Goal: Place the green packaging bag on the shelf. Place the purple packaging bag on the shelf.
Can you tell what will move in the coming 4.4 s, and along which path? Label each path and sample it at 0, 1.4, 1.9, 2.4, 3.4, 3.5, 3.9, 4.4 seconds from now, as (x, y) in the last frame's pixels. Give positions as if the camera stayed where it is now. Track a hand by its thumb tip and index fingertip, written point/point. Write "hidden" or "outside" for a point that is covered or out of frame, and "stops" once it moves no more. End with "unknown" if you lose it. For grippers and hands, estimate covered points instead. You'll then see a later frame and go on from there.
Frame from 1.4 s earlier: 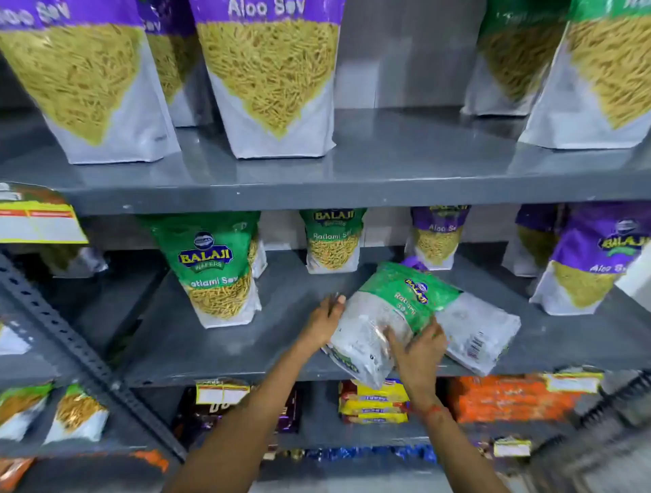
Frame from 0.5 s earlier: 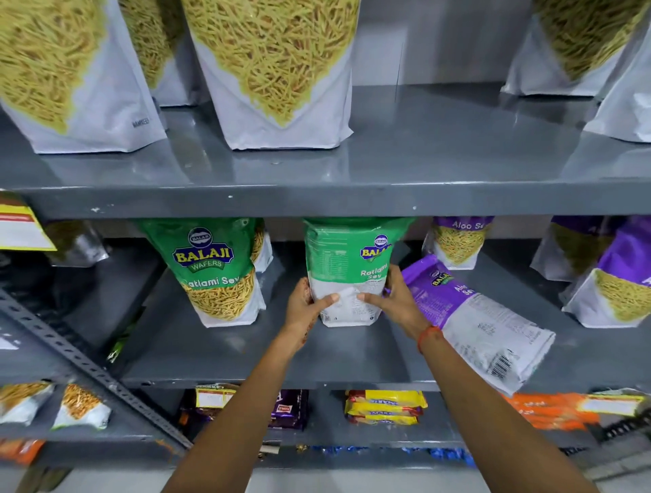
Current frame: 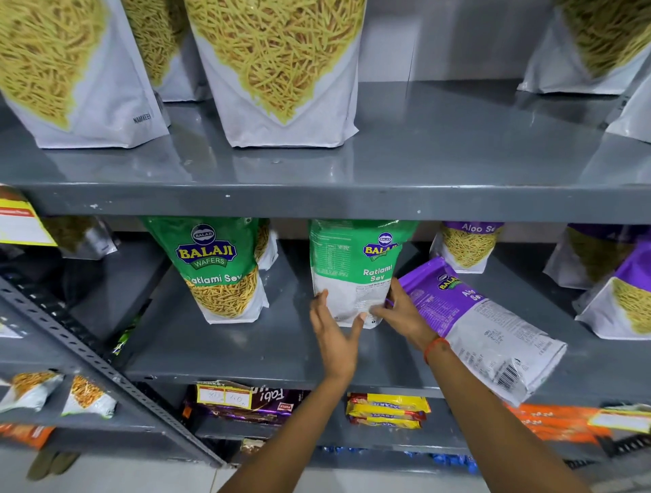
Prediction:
purple Balaji Aloo Sev bag: (480, 327) (480, 327) (480, 327) (465, 327) (498, 272) (498, 271) (502, 273) (497, 272)
left hand: (365, 313)/(328, 290) (316, 288)/(320, 285) (318, 289)/(292, 278) (438, 324)/(398, 314) (493, 281)/(476, 257) (485, 280)/(477, 257) (533, 320)/(499, 301) (517, 306)/(477, 293)
right hand: (372, 311)/(374, 282) (357, 318)/(373, 282) (382, 305)/(398, 277) (476, 310)/(490, 292) (520, 291)/(534, 273) (516, 292)/(531, 274) (538, 284)/(527, 288) (510, 322)/(511, 307)

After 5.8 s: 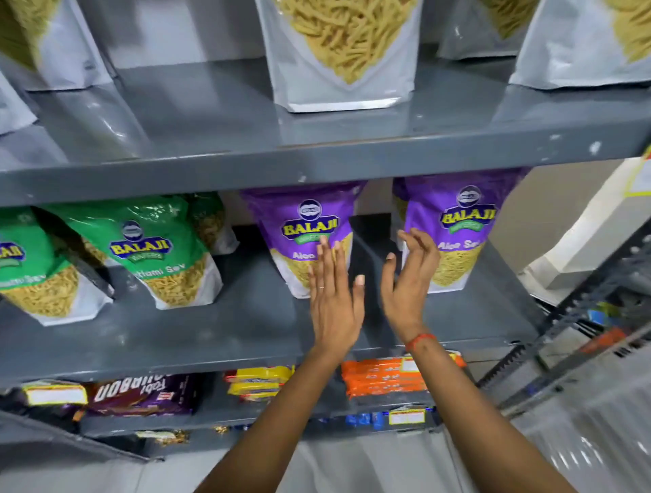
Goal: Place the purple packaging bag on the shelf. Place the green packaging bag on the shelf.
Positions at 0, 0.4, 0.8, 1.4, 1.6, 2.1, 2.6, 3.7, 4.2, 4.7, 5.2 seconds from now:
green Balaji Ratlami Sev bag: (155, 252) (155, 252) (155, 252) (155, 252) (155, 252) (155, 252) (155, 252) (155, 252) (155, 252) (174, 256) (158, 294)
purple Balaji Aloo Sev bag: (307, 236) (307, 236) (307, 236) (307, 236) (307, 236) (307, 236) (315, 267) (326, 282) stops
purple Balaji Aloo Sev bag: (456, 229) (445, 226) (460, 256) (467, 262) (486, 266) stops
left hand: (358, 274)/(334, 241) (437, 283)/(409, 260) (454, 319)/(440, 301) (467, 328)/(435, 301) (466, 319)/(407, 280) (309, 293)/(265, 269) (309, 323)/(297, 305) (296, 328)/(261, 296) (136, 306)/(109, 292) (160, 312)/(159, 297) (146, 355)/(147, 343)
right hand: (396, 254)/(402, 232) (452, 286)/(480, 249) (473, 322)/(481, 291) (483, 326)/(498, 288) (533, 313)/(546, 280) (332, 262)/(366, 245) (331, 305)/(337, 292) (364, 300)/(383, 277) (174, 302)/(189, 273) (182, 279)/(211, 273) (180, 333)/(179, 315)

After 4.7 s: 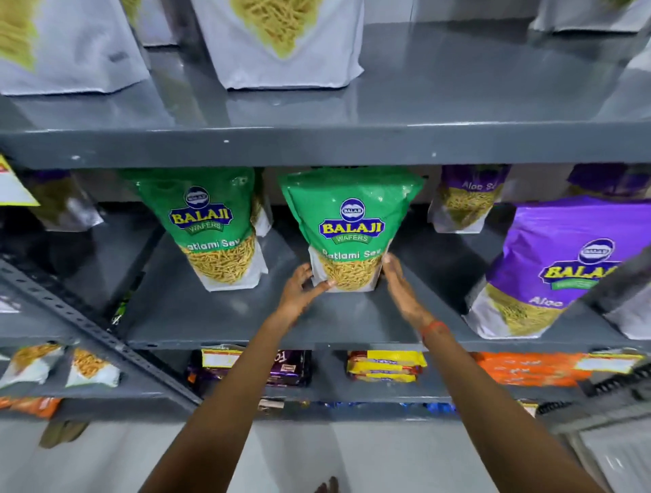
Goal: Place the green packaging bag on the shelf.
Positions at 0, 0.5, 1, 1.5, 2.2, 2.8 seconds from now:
green Balaji Ratlami Sev bag: (350, 230) (356, 267) (359, 277) stops
green Balaji Ratlami Sev bag: (207, 228) (207, 228) (207, 228) (207, 228) (199, 259) (192, 263)
left hand: (332, 285)/(321, 269) (339, 327)/(329, 315) (324, 323)/(294, 292) (203, 274)/(154, 262) (186, 322)/(187, 305) (185, 326)/(152, 294)
right hand: (381, 254)/(380, 250) (385, 309)/(383, 290) (414, 309)/(407, 300) (251, 267)/(259, 249) (219, 323)/(237, 293) (230, 322)/(257, 295)

